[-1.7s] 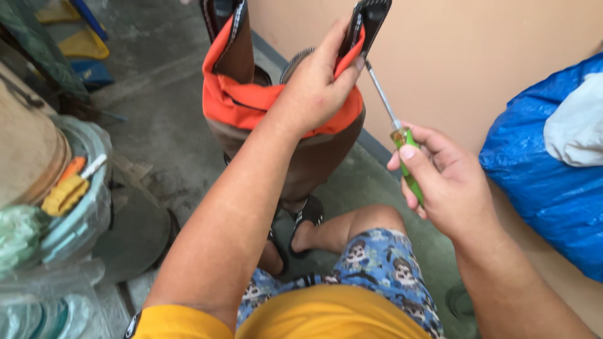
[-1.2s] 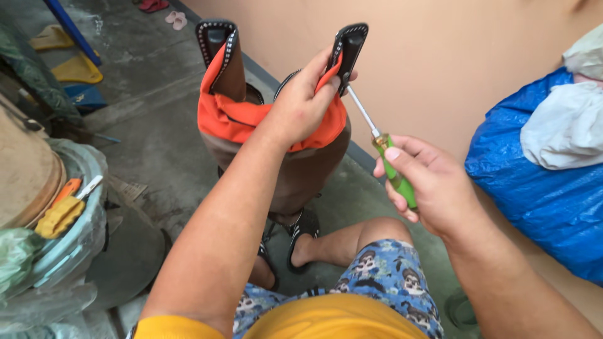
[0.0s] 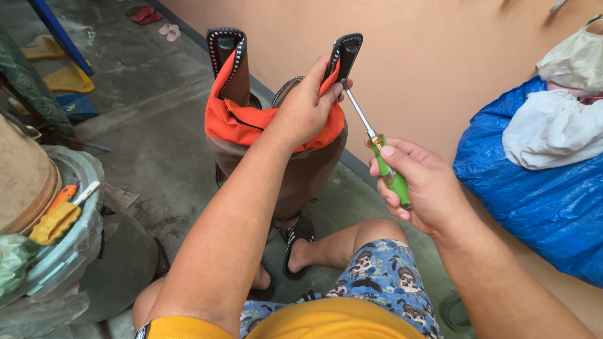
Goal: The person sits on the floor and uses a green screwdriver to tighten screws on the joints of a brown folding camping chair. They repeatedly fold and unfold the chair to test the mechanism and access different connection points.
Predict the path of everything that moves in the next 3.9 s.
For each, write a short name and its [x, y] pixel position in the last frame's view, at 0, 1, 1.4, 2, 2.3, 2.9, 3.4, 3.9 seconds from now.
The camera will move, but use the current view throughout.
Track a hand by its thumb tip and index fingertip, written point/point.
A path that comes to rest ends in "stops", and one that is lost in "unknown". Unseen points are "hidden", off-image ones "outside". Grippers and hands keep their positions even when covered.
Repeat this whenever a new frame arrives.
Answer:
green-handled screwdriver: [376, 142] [374, 139] [374, 138] [379, 133] stops
left hand: [340, 88]/[345, 63] [337, 85]/[335, 51] stops
right hand: [389, 148]/[372, 148] [389, 145]/[367, 145] [391, 143]/[365, 144] [381, 142]/[378, 155] [379, 137]/[385, 139] [399, 154]/[388, 138] [394, 160]/[401, 128] [392, 153]/[399, 135]

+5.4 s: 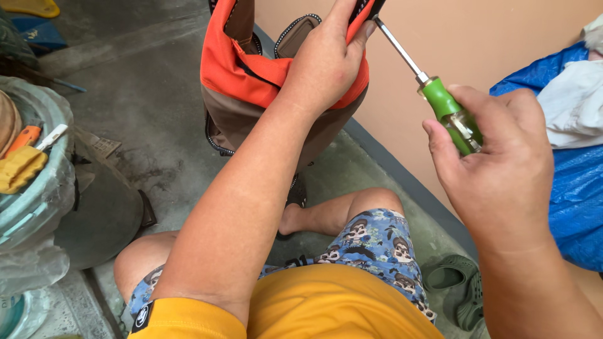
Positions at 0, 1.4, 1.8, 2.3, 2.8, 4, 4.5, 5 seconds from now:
green-handled screwdriver: [430, 88] [428, 87] [430, 88] [426, 93] [419, 100] [428, 85] [422, 83] [426, 79]
left hand: [369, 26]/outside [371, 26]/outside [370, 28]/outside [371, 32]/outside [367, 36]/outside [396, 42]/[411, 55] [391, 44]/[407, 50] [389, 35]/[397, 50]
right hand: [429, 124]/[456, 92] [467, 101]/[431, 101] [431, 130]/[451, 92] [435, 136]/[445, 97] [438, 120]/[428, 131] [421, 139]/[459, 91] [469, 121]/[443, 126] [438, 138]/[474, 94]

